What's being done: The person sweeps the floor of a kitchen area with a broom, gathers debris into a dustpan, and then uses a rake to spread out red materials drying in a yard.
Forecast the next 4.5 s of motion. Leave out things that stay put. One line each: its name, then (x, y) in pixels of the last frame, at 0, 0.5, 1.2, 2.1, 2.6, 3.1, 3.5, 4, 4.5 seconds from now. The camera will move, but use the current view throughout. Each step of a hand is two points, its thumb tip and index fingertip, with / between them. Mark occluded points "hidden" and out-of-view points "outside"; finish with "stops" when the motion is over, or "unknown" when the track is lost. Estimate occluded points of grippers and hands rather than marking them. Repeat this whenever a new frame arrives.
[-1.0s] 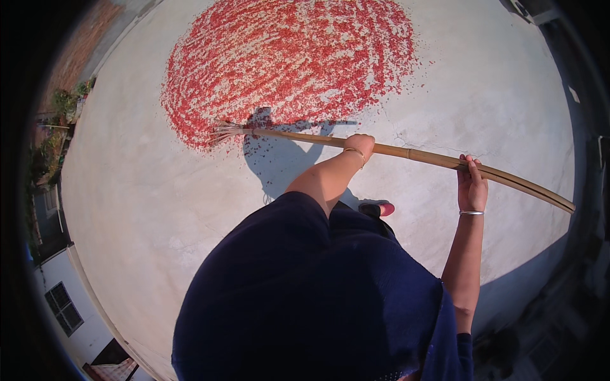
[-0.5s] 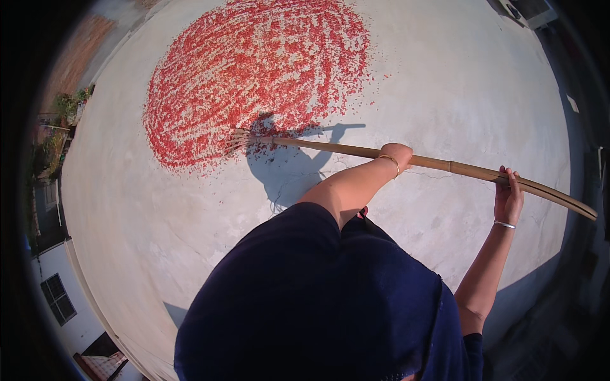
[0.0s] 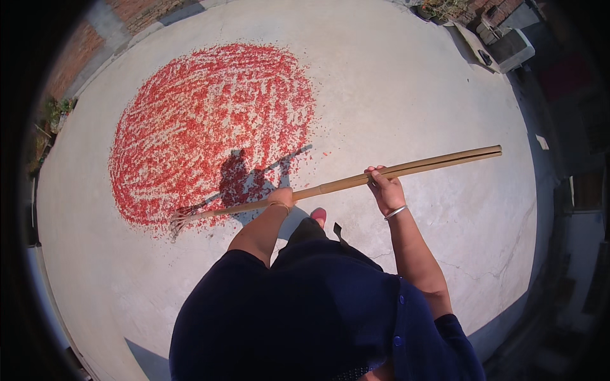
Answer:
long bamboo-handled rake: (300, 194) (393, 128) (390, 75) (333, 18) (278, 9) (241, 9) (248, 12) stops
left hand: (297, 201)/(290, 194) (414, 115)/(405, 112) (413, 47)/(408, 46) outside outside outside outside outside outside
right hand: (376, 172)/(378, 168) (478, 81)/(478, 79) (447, 13)/(448, 12) outside outside outside outside outside outside/(427, 1)

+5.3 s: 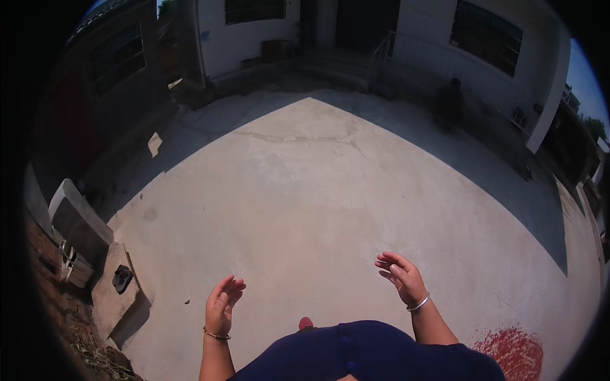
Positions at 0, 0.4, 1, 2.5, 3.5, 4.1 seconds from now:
left hand: (224, 291)/(232, 274) (266, 165)/(269, 159) (263, 94)/(261, 95) (308, 51)/(309, 52) (331, 45)/(332, 45) (338, 42)/(338, 42)
right hand: (394, 266)/(386, 255) (394, 177)/(393, 173) (337, 88)/(336, 88) (337, 56)/(338, 58) (350, 49)/(352, 51) (351, 40)/(352, 42)

